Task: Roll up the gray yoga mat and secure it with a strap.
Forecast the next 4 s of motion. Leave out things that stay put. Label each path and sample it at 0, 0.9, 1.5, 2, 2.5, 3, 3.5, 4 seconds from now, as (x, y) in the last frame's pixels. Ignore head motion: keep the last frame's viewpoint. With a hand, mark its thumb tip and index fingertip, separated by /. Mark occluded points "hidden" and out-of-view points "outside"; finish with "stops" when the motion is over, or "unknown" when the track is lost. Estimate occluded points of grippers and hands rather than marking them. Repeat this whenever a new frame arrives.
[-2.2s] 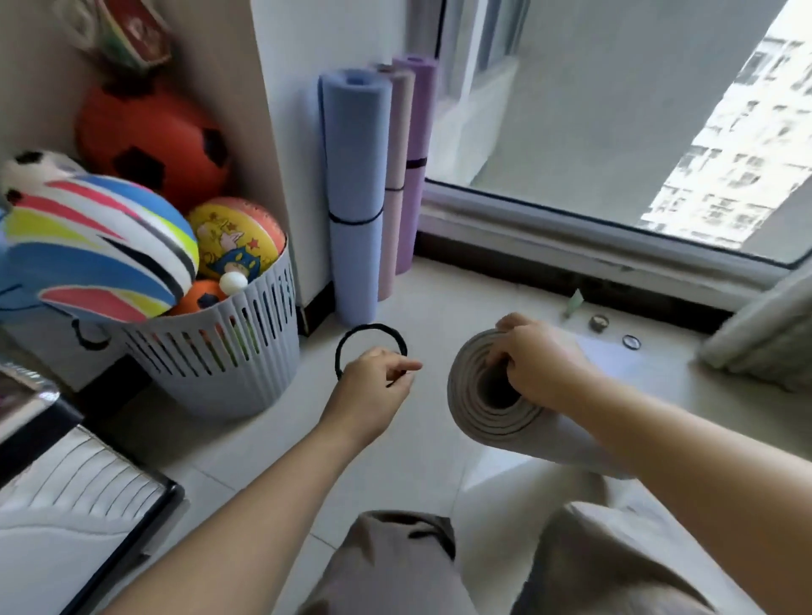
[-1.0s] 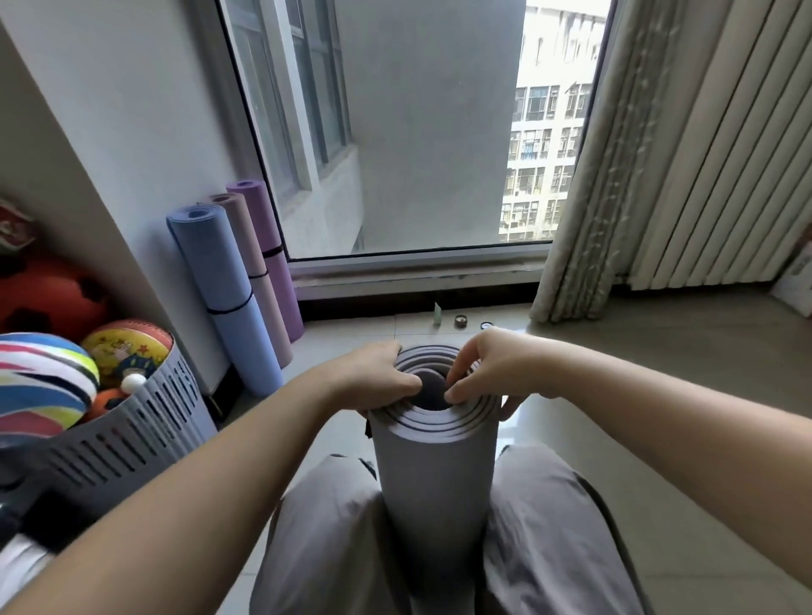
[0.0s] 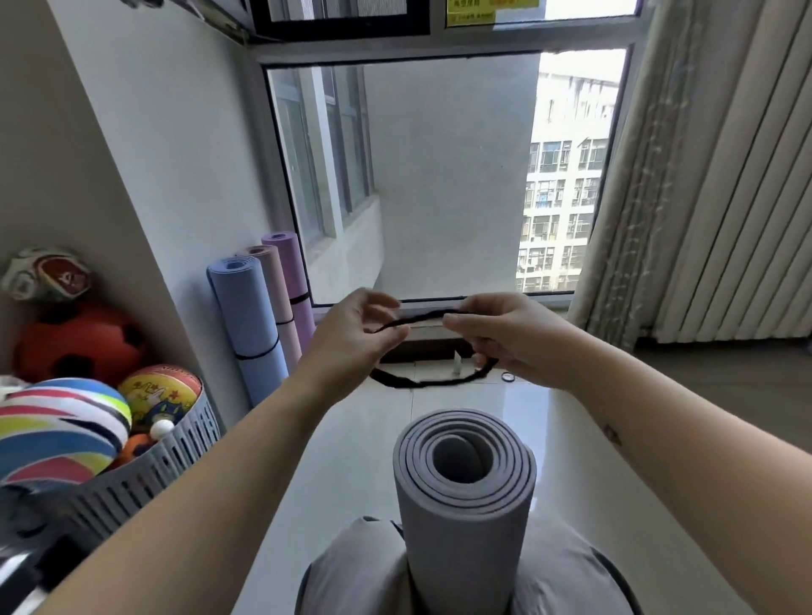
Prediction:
black elastic strap: (431, 349) (440, 352) (449, 378) (449, 404) (459, 411) (451, 425) (454, 437) (457, 430)
left hand: (409, 321)/(402, 307) (396, 325)/(397, 337) (403, 351)/(411, 354) (456, 369)/(450, 342) (451, 356)/(451, 348) (424, 360)/(433, 370) (347, 392)/(352, 370) (365, 427)/(406, 388)
right hand: (441, 322)/(446, 330) (473, 304)/(470, 339) (527, 345)/(499, 334) (463, 343)/(444, 366) (467, 358)/(460, 373) (501, 377)/(477, 381) (537, 410)/(512, 409) (530, 467)/(491, 397)

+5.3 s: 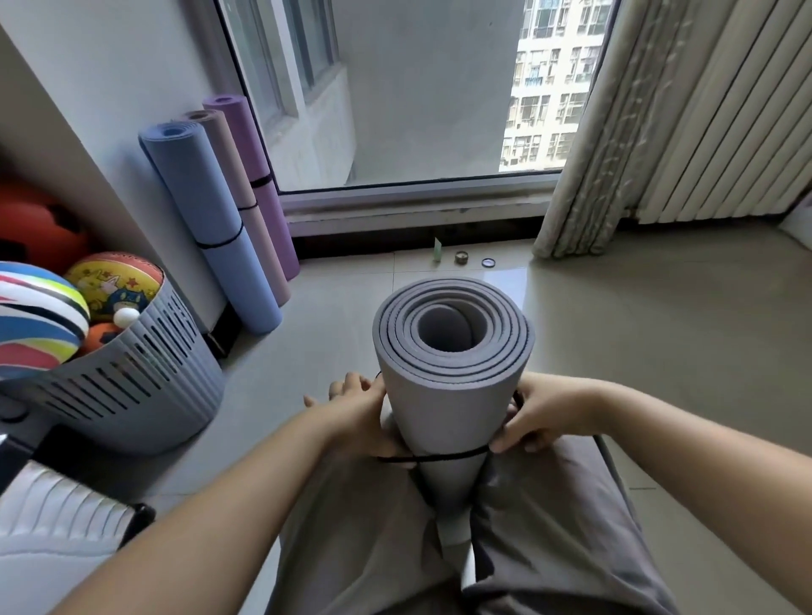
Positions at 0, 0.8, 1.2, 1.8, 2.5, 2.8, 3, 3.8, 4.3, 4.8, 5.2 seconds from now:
gray rolled yoga mat: (450, 425) (383, 270) (375, 286) (375, 286) (375, 286) (366, 269) (366, 278) (216, 258) (191, 247) stops
black elastic strap: (444, 457) (382, 287) (378, 303) (375, 316) (376, 319) (376, 319) (377, 326) (237, 302) (213, 283) (212, 283) (214, 275)
left hand: (412, 453)/(386, 380) (371, 288)/(360, 255) (359, 315)/(349, 285) (361, 331)/(356, 321) (345, 309)/(349, 291) (334, 234)/(323, 191) (332, 229)/(344, 171) (187, 210)/(187, 174) (145, 190)/(141, 161) (150, 195)/(117, 150) (170, 191)/(161, 168)
right hand: (497, 455)/(476, 407) (414, 293)/(402, 264) (412, 294)/(396, 280) (405, 307)/(393, 296) (408, 292)/(411, 266) (379, 224)/(374, 149) (352, 237)/(359, 189) (207, 210)/(194, 180) (165, 191)/(152, 163) (165, 189)/(151, 142) (210, 202)/(202, 186)

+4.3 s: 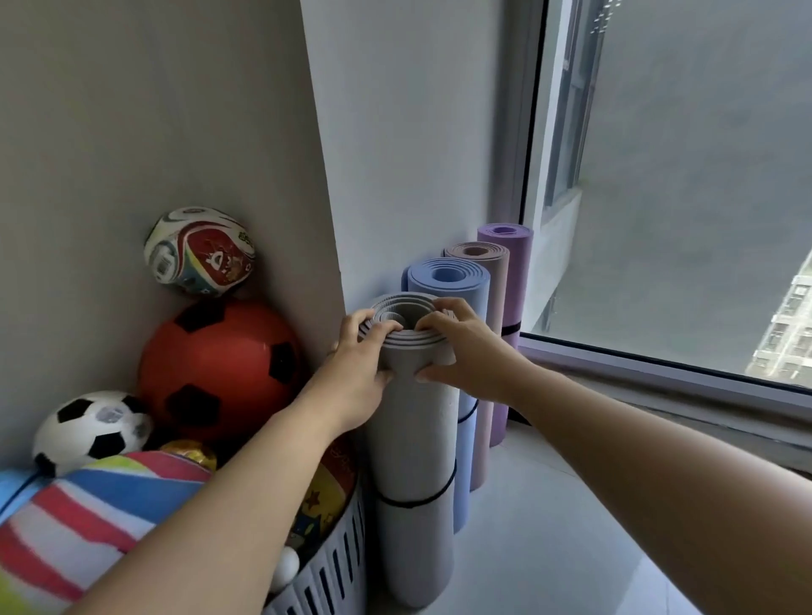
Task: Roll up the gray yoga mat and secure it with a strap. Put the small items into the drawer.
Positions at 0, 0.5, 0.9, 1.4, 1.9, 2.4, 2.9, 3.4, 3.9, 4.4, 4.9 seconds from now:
gray rolled yoga mat: (412, 459) (414, 456) (420, 561) stops
left hand: (390, 369)/(400, 324) (393, 383)/(379, 309) (435, 420)/(434, 364) outside outside outside outside outside outside outside outside
right hand: (416, 379)/(413, 328) (416, 375)/(425, 300) (495, 454)/(482, 402) outside outside outside outside outside outside outside outside

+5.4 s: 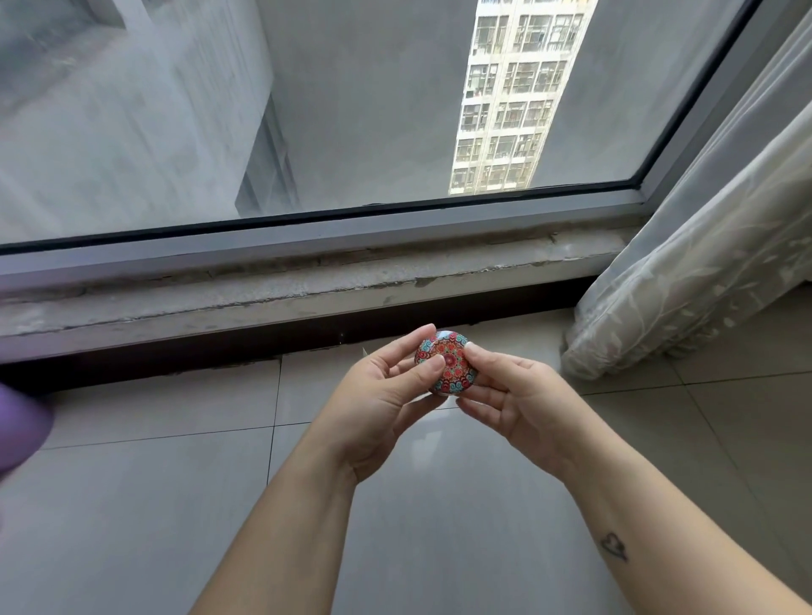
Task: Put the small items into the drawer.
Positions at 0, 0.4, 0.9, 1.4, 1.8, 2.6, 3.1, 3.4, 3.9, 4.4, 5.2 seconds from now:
small round candle tin: (445, 366) (447, 366) (344, 403) (259, 445) (210, 460) hidden hidden hidden hidden hidden hidden
round patterned tin lid: (447, 361) (448, 362) (345, 402) (258, 444) (206, 458) hidden hidden hidden hidden hidden hidden
small mint green tube: (368, 364) (368, 364) (368, 364) (369, 366) (320, 382) hidden hidden hidden hidden hidden hidden
left hand: (441, 365)/(440, 328) (441, 366)/(443, 329) (339, 366)/(356, 367) (240, 418)/(256, 424) (184, 428)/(201, 438) unknown
right hand: (469, 348)/(444, 360) (470, 350)/(448, 350) (391, 365)/(377, 387) (357, 383)/(360, 374) (315, 378)/(325, 375) unknown

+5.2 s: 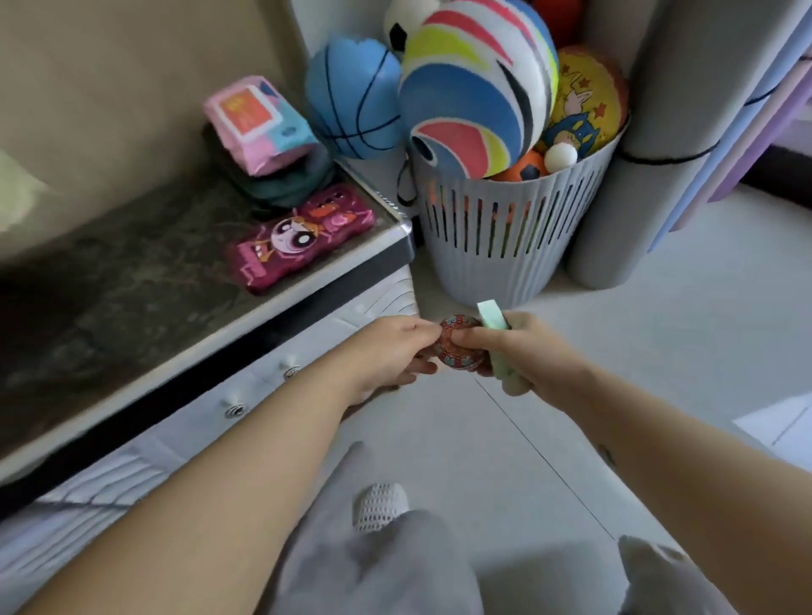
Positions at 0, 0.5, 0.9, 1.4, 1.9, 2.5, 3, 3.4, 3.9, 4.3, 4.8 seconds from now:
small round candle tin: (459, 345) (288, 414) (300, 413) (166, 577) outside outside (185, 526) (228, 455) (255, 418) stops
round patterned tin lid: (459, 341) (288, 409) (300, 410) (165, 573) outside outside (185, 522) (229, 452) (256, 416) stops
small mint green tube: (500, 342) (332, 395) (340, 396) (202, 520) (181, 593) outside (242, 488) (308, 454) (316, 447) (303, 436) (228, 438)
white cabinet door with knob: (190, 444) (190, 444) (183, 460) (158, 501) (137, 556) (99, 604) (99, 595) stops
left hand: (438, 326)/(448, 340) (250, 443)/(244, 413) (249, 430)/(234, 392) (222, 527)/(238, 509) outside/(178, 590) outside (201, 537)/(180, 498) (239, 456)/(209, 438) (258, 415)/(243, 422) (283, 452)/(282, 422) (226, 450)/(217, 439)
right hand: (449, 337)/(460, 342) (271, 409)/(302, 402) (285, 409)/(310, 401) (145, 579)/(173, 548) outside outside (160, 523)/(213, 500) (277, 458)/(284, 451) (291, 446)/(294, 438) (275, 436)/(292, 441) (252, 454)/(279, 429)

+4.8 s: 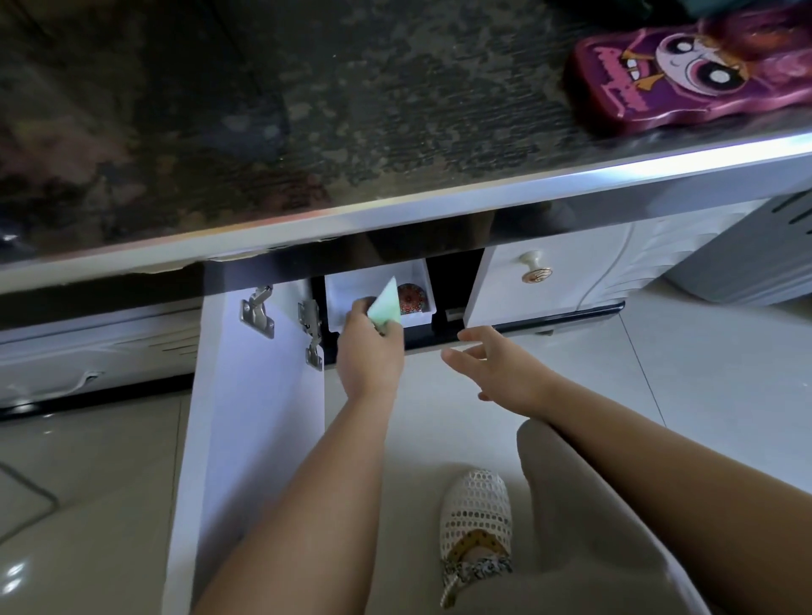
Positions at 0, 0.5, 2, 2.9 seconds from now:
small mint green tube: (384, 308) (375, 304) (354, 382) hidden
white cabinet door with knob: (251, 425) (251, 425) (336, 380) (361, 310)
left hand: (386, 321)/(375, 304) (363, 314)/(363, 304) (395, 458)/(376, 472) (436, 273)/(417, 259)
right hand: (437, 345)/(454, 327) (448, 346)/(455, 345) (383, 606)/(406, 484) (499, 316)/(503, 293)

